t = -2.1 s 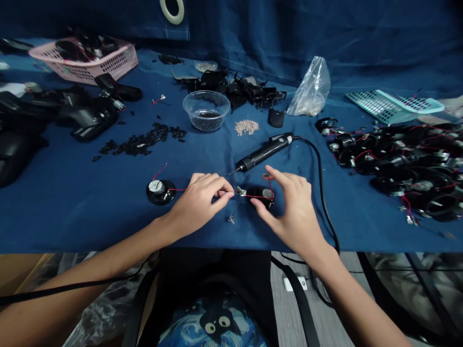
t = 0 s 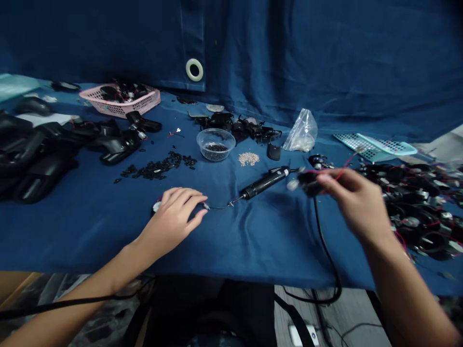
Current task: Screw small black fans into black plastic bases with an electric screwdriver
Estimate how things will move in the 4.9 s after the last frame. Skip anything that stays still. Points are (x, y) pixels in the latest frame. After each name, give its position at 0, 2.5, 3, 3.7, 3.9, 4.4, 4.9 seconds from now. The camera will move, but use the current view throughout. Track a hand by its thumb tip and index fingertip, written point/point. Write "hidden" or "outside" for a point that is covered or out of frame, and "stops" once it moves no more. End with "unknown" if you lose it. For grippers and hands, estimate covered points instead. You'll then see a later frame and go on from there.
small black fan with wires: (158, 207) (245, 224) (240, 239) (243, 230) stops
small black fan with wires: (312, 182) (297, 160) stops
black plastic base: hidden hidden (237, 196) (216, 230) (221, 230) (227, 228) (228, 227)
left hand: (205, 211)/(207, 201) (260, 245)/(249, 216) (248, 218)/(240, 182) (214, 242)/(223, 223) (219, 243)/(228, 229) (225, 246)/(234, 231) (223, 245)/(234, 230)

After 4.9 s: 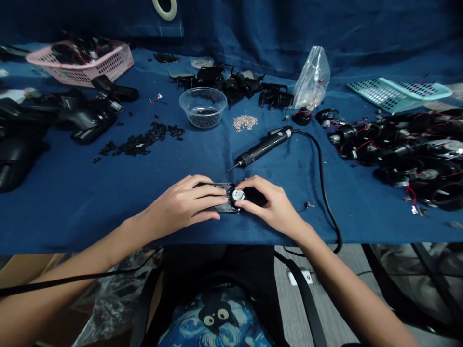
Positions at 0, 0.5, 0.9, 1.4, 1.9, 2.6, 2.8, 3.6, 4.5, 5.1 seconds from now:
black electric screwdriver: (264, 147) (264, 147) (264, 147) (264, 147) (264, 147) (263, 143) (273, 134) hidden (318, 122) (313, 119)
small black fan with wires: (239, 197) (238, 198) (237, 199) (237, 199) (238, 198) (193, 184) (172, 180) (179, 188) (196, 182) (205, 190)
black plastic base: (221, 198) (222, 198) (221, 199) (220, 198) (220, 198) (206, 209) (198, 183) (202, 181) (218, 181) (227, 188)
left hand: (216, 216)/(228, 200) (216, 215)/(228, 202) (216, 215)/(227, 200) (217, 216)/(226, 200) (225, 211)/(227, 197) (209, 185)/(199, 182) (187, 173)/(167, 181) (197, 193)/(186, 169) (211, 198)/(209, 168) (207, 199)/(204, 179)
right hand: (238, 204)/(237, 191) (233, 220)/(229, 184) (236, 214)/(229, 184) (231, 220)/(228, 187) (235, 215)/(232, 181) (261, 132)/(264, 132) (256, 134)/(270, 129) unknown

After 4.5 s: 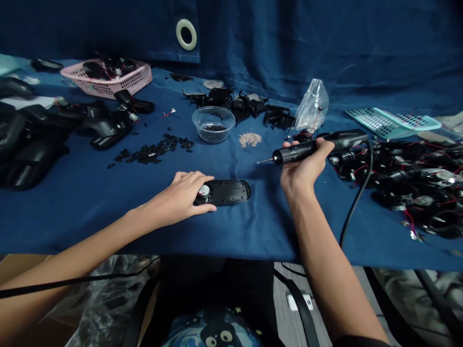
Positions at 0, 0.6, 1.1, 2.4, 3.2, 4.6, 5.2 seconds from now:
black electric screwdriver: (318, 147) (314, 144) (317, 146) (316, 148) (313, 150) (279, 157) (278, 159)
small black fan with wires: (204, 193) (212, 201) stops
black plastic base: (224, 193) (232, 201) stops
left hand: (217, 209)/(216, 180) (213, 210)/(211, 190) (218, 219)/(216, 179) (214, 134)/(213, 135) (222, 121)/(221, 125) (239, 161)/(241, 157) (237, 162)/(247, 160)
right hand: (323, 138)/(313, 139) (311, 138)/(304, 141) (312, 141)/(306, 142) (313, 140)/(304, 144) (313, 140)/(305, 143) (285, 145)/(278, 149) (280, 148)/(275, 152)

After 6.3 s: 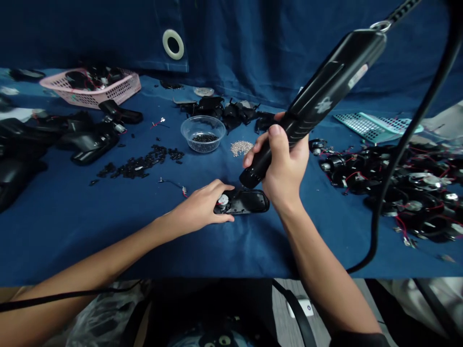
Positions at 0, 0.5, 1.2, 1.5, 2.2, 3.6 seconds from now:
black electric screwdriver: (313, 104) (291, 118) (280, 118) (261, 120) (261, 126) (264, 128)
right hand: (276, 125)/(276, 121) (253, 139)/(259, 133) (238, 148)/(250, 139) (223, 153)/(235, 140) (226, 147)/(231, 156) (231, 153)/(236, 159)

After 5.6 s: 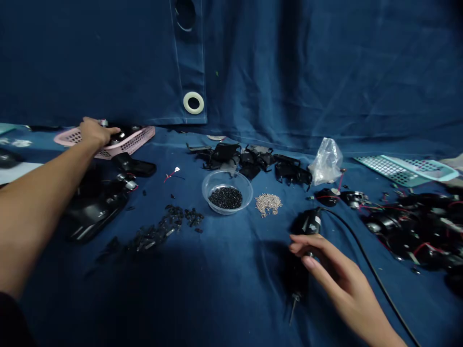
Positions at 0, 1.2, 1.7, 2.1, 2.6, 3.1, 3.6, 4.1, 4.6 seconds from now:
right hand: (303, 259)/(293, 240) outside outside outside outside/(398, 342) outside outside outside outside/(284, 302)

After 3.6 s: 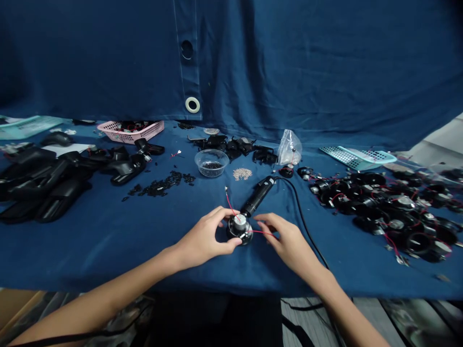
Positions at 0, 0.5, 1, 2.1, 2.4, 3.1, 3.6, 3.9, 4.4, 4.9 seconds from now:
small black fan with wires: (239, 228) (231, 234) (234, 225) (232, 231) stops
black plastic base: hidden hidden (201, 140) (204, 229) (208, 228) (213, 230) (216, 230) stops
left hand: (239, 242)/(243, 217) (197, 163)/(199, 164) (203, 131)/(200, 132) (203, 243)/(210, 226) (207, 239)/(212, 227) (214, 244)/(218, 230) (217, 245)/(221, 231) stops
right hand: (259, 227)/(251, 224) (252, 243)/(250, 216) (229, 224)/(230, 198) (234, 235)/(233, 226) (234, 236)/(233, 226) (234, 235)/(231, 223) (234, 235)/(232, 224) (234, 235)/(232, 224) (234, 235)/(231, 224) (229, 245)/(228, 217)

